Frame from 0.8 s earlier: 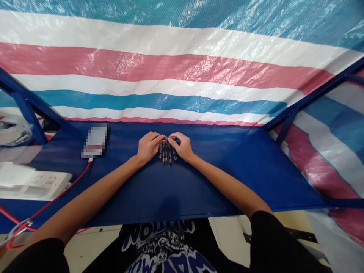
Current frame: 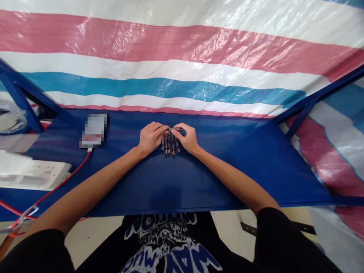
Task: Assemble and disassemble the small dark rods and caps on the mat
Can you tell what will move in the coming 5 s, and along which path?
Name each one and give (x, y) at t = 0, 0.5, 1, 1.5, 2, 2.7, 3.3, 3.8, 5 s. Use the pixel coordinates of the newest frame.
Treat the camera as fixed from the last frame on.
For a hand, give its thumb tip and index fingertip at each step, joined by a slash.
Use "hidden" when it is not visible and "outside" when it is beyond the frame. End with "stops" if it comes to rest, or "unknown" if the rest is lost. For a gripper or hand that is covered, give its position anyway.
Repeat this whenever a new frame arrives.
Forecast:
left hand: (167, 131)/(169, 129) (167, 131)/(169, 129) (168, 131)/(169, 129) (167, 131)/(169, 129) (168, 132)/(169, 130) (164, 134)/(167, 134) (167, 137)/(170, 136) (169, 131)/(172, 133) (162, 129)/(168, 129)
right hand: (172, 129)/(173, 131) (173, 128)/(172, 131) (173, 128)/(173, 131) (172, 129)/(172, 132) (172, 128)/(173, 134) (168, 133)/(171, 135) (171, 139)/(182, 144) (177, 134)/(179, 136) (170, 132)/(181, 137)

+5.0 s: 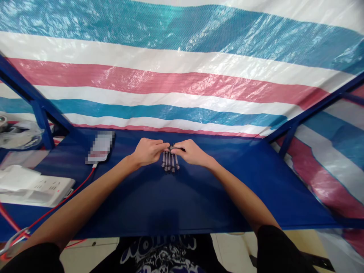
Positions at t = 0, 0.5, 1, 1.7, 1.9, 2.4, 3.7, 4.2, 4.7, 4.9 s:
left hand: (164, 147)/(169, 147) (168, 146)/(170, 148) (165, 149)/(159, 156) (165, 146)/(169, 147) (167, 146)/(169, 147) (163, 150)/(160, 156) (168, 151)/(170, 152) (167, 149)/(165, 154) (163, 145)/(162, 151) (162, 145)/(166, 145)
right hand: (171, 150)/(181, 155) (173, 149)/(177, 152) (171, 152)/(175, 151) (172, 149)/(180, 157) (173, 148)/(184, 154) (174, 150)/(181, 155) (172, 153)/(182, 157) (172, 151)/(177, 153) (170, 147)/(173, 149) (172, 146)/(175, 154)

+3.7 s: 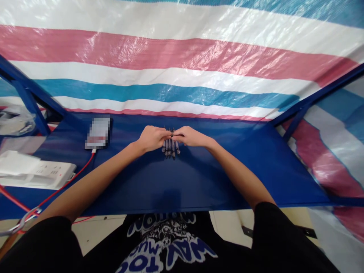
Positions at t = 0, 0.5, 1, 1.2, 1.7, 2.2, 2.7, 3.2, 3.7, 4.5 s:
dark pen-like rod: (170, 135) (168, 129) (163, 124) (164, 123) (160, 121) (148, 126) (151, 129) (153, 135) (157, 137) (157, 137)
dark pen-like rod: (164, 143) (164, 143) (164, 143) (164, 143) (164, 143) (164, 143) (164, 143) (164, 143) (163, 139) (163, 130)
left hand: (168, 135)/(170, 136) (167, 133)/(165, 139) (162, 129)/(162, 135) (161, 129)/(166, 129) (164, 128)/(166, 129) (156, 132)/(151, 138) (155, 133)/(151, 138) (157, 132)/(151, 139) (164, 136)/(160, 141) (162, 135)/(158, 138)
right hand: (172, 137)/(182, 141) (172, 135)/(177, 138) (170, 130)/(173, 133) (172, 130)/(175, 138) (172, 130)/(175, 130) (179, 127)/(177, 127) (168, 121)/(167, 121) (174, 120)/(173, 117) (179, 133)/(176, 135) (182, 130)/(178, 129)

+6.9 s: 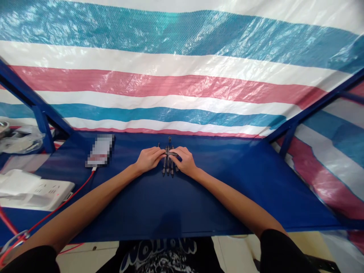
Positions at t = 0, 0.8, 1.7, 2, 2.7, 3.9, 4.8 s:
left hand: (165, 155)/(165, 152) (164, 152)/(164, 150) (164, 157)/(163, 155) (165, 155)/(163, 153) (164, 157)/(164, 156) (160, 155)/(163, 153) (162, 156)/(159, 161)
right hand: (170, 155)/(169, 153) (175, 151)/(173, 150) (174, 153)/(180, 161) (175, 153)/(173, 154) (170, 160)/(170, 157) (169, 151)/(177, 162) (165, 161)/(170, 162)

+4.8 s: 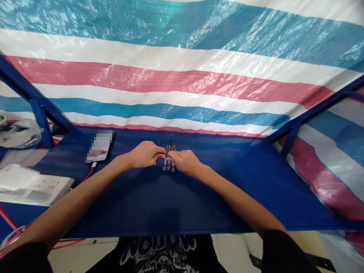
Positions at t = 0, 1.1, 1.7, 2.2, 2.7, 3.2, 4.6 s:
dark pen-like rod: (165, 154) (166, 152) (166, 152) (166, 155) (166, 152) (165, 156) (149, 137)
small dark cap: hidden hidden hidden hidden hidden (169, 157) (189, 141)
left hand: (163, 153)/(159, 158) (163, 153)/(161, 153) (164, 153)/(163, 153) (162, 154)/(161, 153) (162, 154)/(160, 153) (161, 154)/(161, 153) (146, 138)/(144, 141)
right hand: (166, 158)/(171, 159) (168, 150)/(172, 163) (167, 155)/(172, 157) (169, 151)/(178, 163) (166, 155)/(171, 157) (167, 157)/(180, 165) (185, 138)/(189, 143)

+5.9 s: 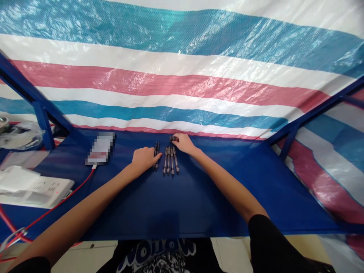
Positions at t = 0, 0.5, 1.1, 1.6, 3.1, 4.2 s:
dark pen-like rod: (166, 162) (166, 162) (166, 155) (167, 155) (167, 150) (167, 153)
left hand: (162, 152)/(152, 156) (165, 152)/(159, 154) (166, 152)/(161, 156) (165, 159)/(162, 158) (161, 150)/(164, 149) (159, 153)/(161, 151)
right hand: (174, 141)/(172, 140) (177, 151)/(175, 152) (177, 152)/(175, 151) (175, 154)/(169, 149) (176, 150)/(173, 148) (174, 153)/(172, 153)

